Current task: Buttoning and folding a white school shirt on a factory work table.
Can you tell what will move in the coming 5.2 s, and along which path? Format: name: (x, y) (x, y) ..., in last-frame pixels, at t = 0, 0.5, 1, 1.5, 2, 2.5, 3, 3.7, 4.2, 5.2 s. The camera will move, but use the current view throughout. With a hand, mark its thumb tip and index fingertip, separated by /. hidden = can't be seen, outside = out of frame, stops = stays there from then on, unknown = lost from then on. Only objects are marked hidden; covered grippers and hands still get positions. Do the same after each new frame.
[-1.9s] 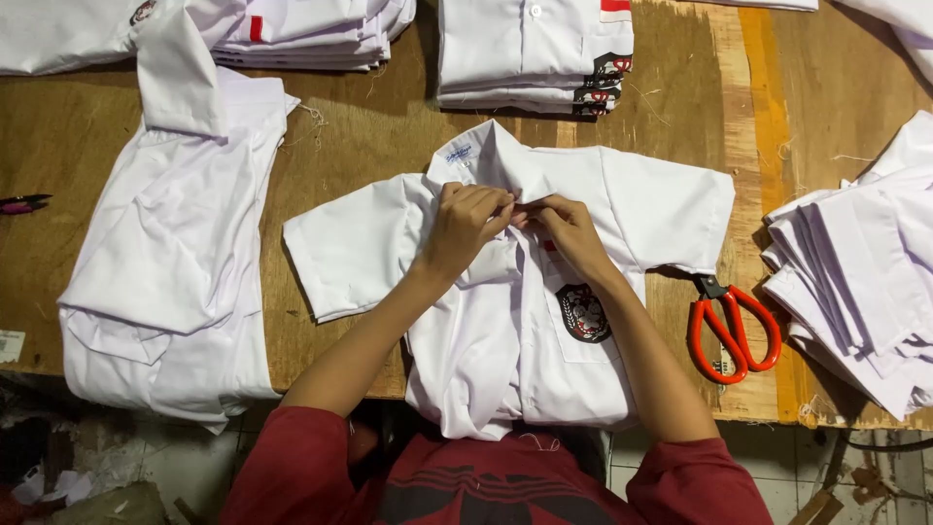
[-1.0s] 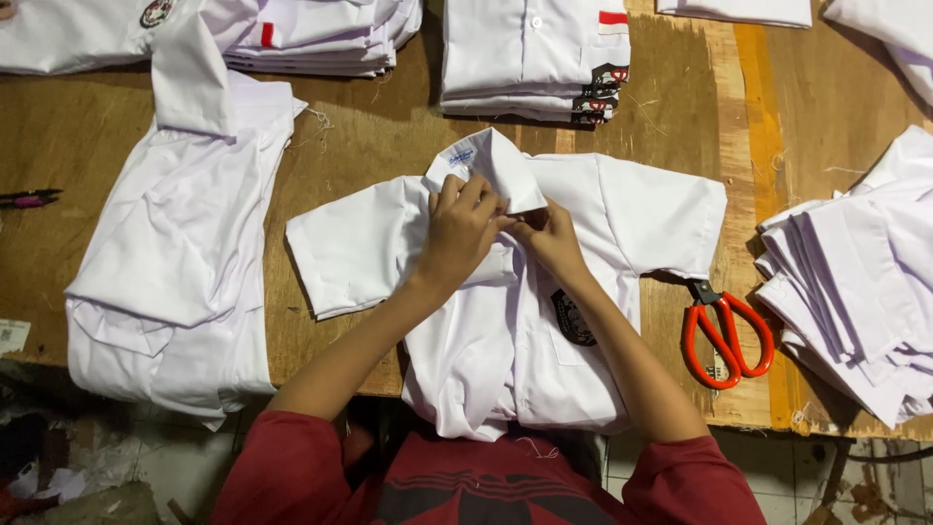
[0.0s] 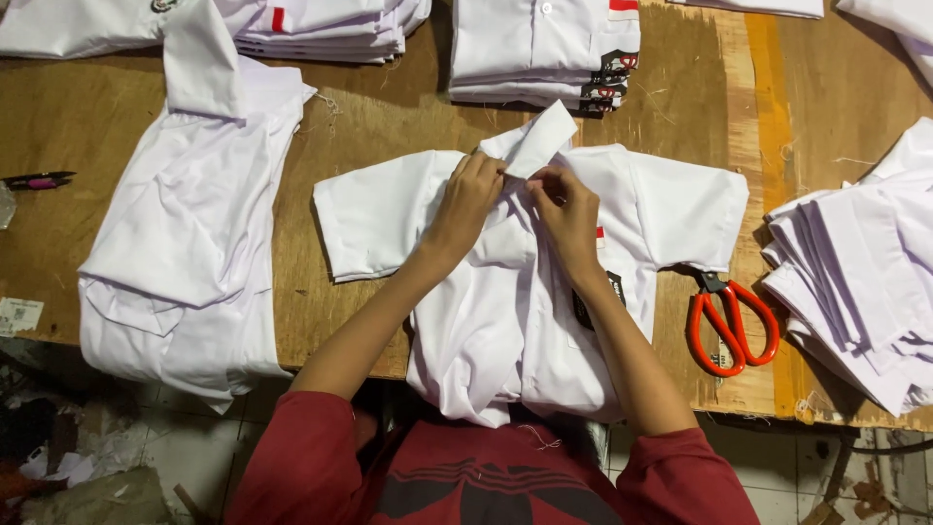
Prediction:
left hand: (502, 180)/(504, 172) (508, 184)/(508, 179) (488, 175)/(499, 174) (490, 180)/(504, 179) (490, 194)/(512, 192) (500, 189)/(507, 178) (479, 179)/(492, 178) (491, 195)/(506, 195) (485, 187)/(503, 183) (494, 183)/(480, 206)
right hand: (530, 185)/(535, 173) (526, 194)/(529, 191) (513, 197)/(516, 194) (504, 199)/(517, 198) (521, 202)/(526, 199) (528, 194)/(530, 189) (508, 202)/(510, 198) (516, 212)/(521, 220) (519, 205)/(522, 207) (513, 200)/(517, 194)

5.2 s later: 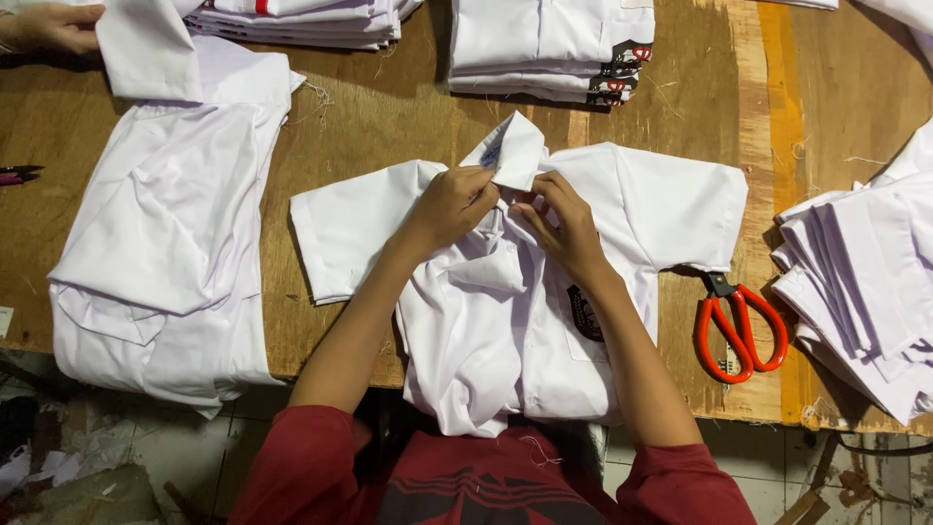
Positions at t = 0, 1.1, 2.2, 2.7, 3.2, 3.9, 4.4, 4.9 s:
left hand: (496, 182)/(480, 207) (507, 197)/(492, 211) (488, 180)/(469, 217) (501, 197)/(476, 229) (505, 208)/(476, 217) (504, 189)/(481, 180) (509, 116)/(505, 144) (486, 109)/(486, 126)
right hand: (515, 201)/(519, 195) (518, 212)/(525, 192) (508, 206)/(509, 192) (506, 218)/(503, 202) (505, 219)/(517, 203) (558, 136)/(562, 145) (598, 132)/(583, 134) (575, 142)/(571, 131)

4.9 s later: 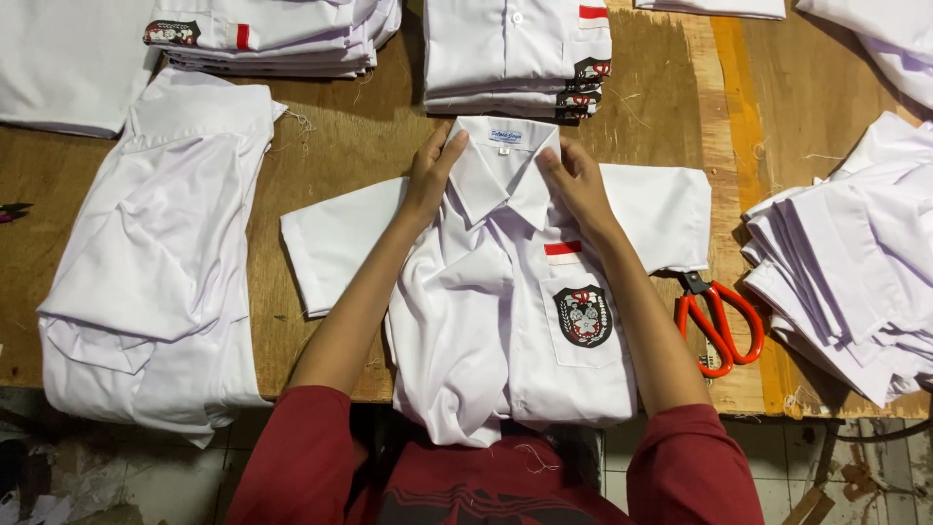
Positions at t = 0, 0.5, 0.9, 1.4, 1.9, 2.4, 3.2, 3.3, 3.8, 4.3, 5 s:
left hand: (458, 127)/(459, 142) (488, 160)/(495, 144) (482, 148)/(485, 143) (485, 143)/(486, 144) (473, 145)/(475, 153) (477, 142)/(446, 160) (465, 142)/(441, 159) (462, 141)/(443, 161) (459, 134)/(458, 146) (433, 148)/(417, 162) (434, 149)/(437, 157)
right hand: (544, 153)/(540, 144) (534, 170)/(538, 154) (532, 157)/(533, 150) (536, 145)/(531, 147) (541, 138)/(538, 133) (539, 133)/(538, 129) (543, 140)/(554, 166) (546, 139)/(550, 166) (546, 142)/(547, 168) (551, 140)/(552, 164) (554, 137)/(539, 125)

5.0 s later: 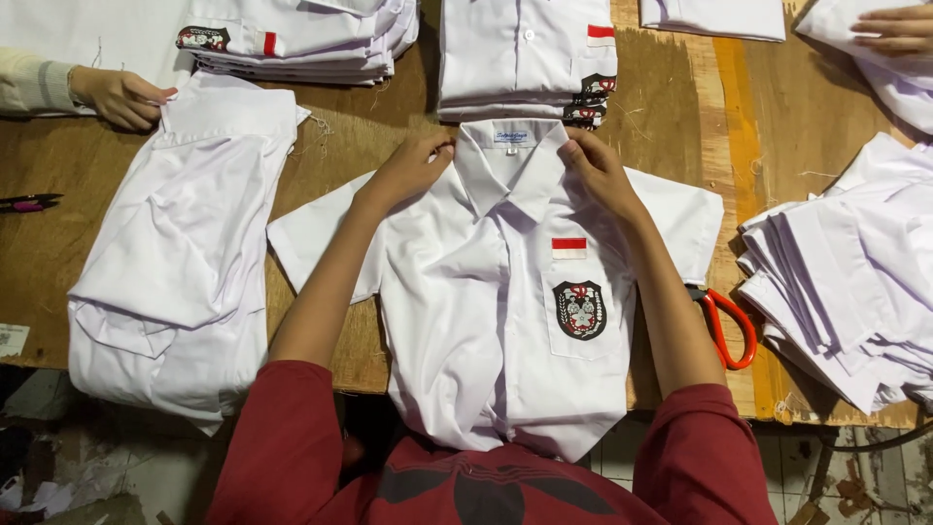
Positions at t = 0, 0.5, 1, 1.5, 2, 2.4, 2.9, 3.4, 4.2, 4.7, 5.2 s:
left hand: (451, 150)/(452, 158) (449, 134)/(438, 151) (456, 137)/(452, 118) (545, 141)/(529, 143) (544, 129)/(524, 138) (551, 131)/(533, 136) (555, 135)/(539, 136) (552, 136)/(537, 135) (552, 133)/(539, 132) (469, 115)/(483, 117) (453, 140)/(440, 140)
right hand: (565, 142)/(550, 130) (574, 152)/(584, 154) (592, 156)/(588, 153) (586, 198)/(608, 171) (615, 169)/(631, 180) (595, 148)/(590, 134) (570, 135)/(570, 152) (569, 147)/(566, 139) (596, 153)/(625, 162) (553, 144)/(554, 123) (516, 174)/(519, 142)

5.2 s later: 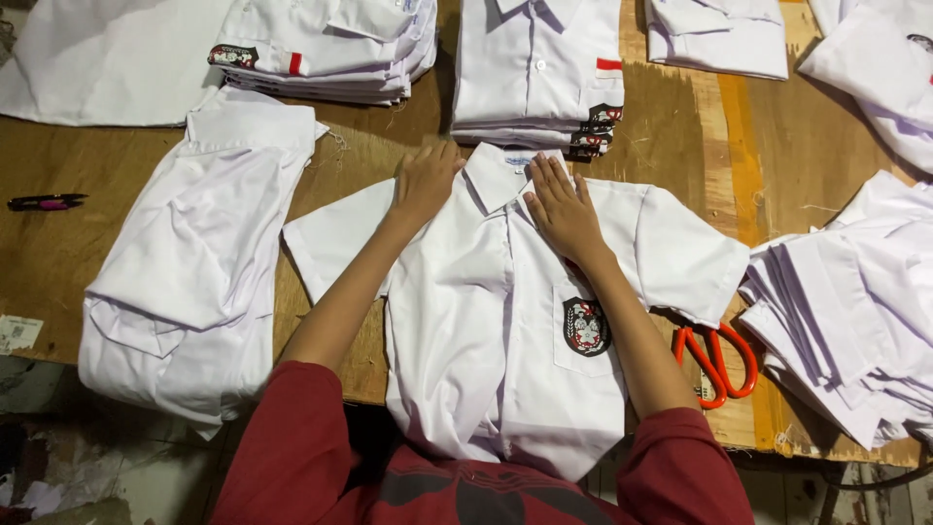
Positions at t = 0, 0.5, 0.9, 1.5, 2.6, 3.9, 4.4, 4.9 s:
left hand: (466, 159)/(453, 159) (511, 188)/(519, 162) (510, 180)/(508, 176) (510, 163)/(499, 179) (506, 161)/(497, 164) (509, 133)/(502, 135) (495, 134)/(493, 129) (513, 145)/(511, 144)
right hand: (525, 195)/(529, 165) (524, 201)/(530, 169) (514, 210)/(509, 179) (501, 183)/(508, 196) (535, 164)/(528, 170) (551, 167)/(562, 160) (554, 160)/(554, 156) (566, 150)/(564, 182)

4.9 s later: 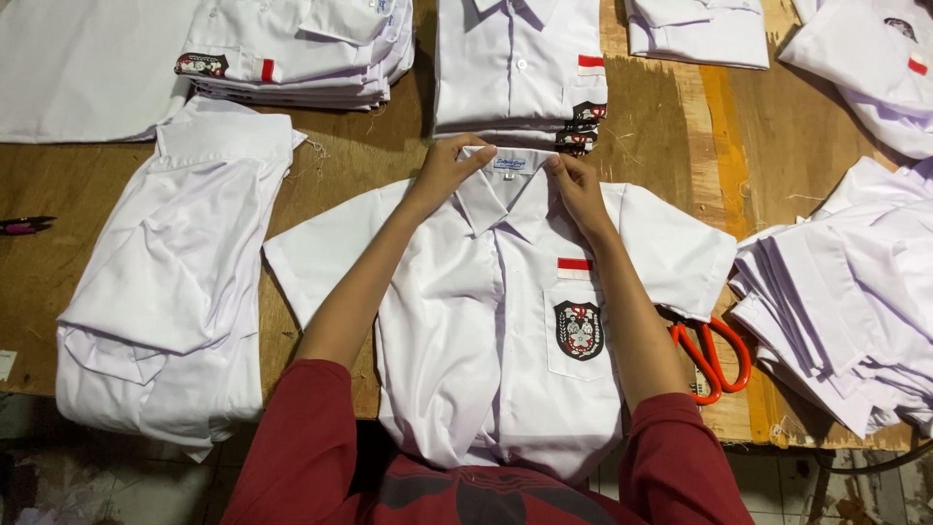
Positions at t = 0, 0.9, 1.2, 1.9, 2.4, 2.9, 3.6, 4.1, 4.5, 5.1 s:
left hand: (497, 149)/(495, 148) (478, 154)/(473, 157) (483, 150)/(454, 168) (436, 160)/(408, 168) (467, 193)/(457, 204) (484, 252)/(498, 223) (488, 264)/(490, 256) (485, 270)/(489, 265) (483, 268)/(483, 256) (483, 268)/(484, 258)
right hand: (551, 151)/(551, 184) (541, 153)/(542, 166) (543, 155)/(553, 171) (547, 152)/(559, 160) (539, 174)/(544, 160) (483, 288)/(501, 293) (494, 271)/(513, 269) (497, 278)/(507, 273) (503, 280)/(514, 274) (496, 275)/(502, 273)

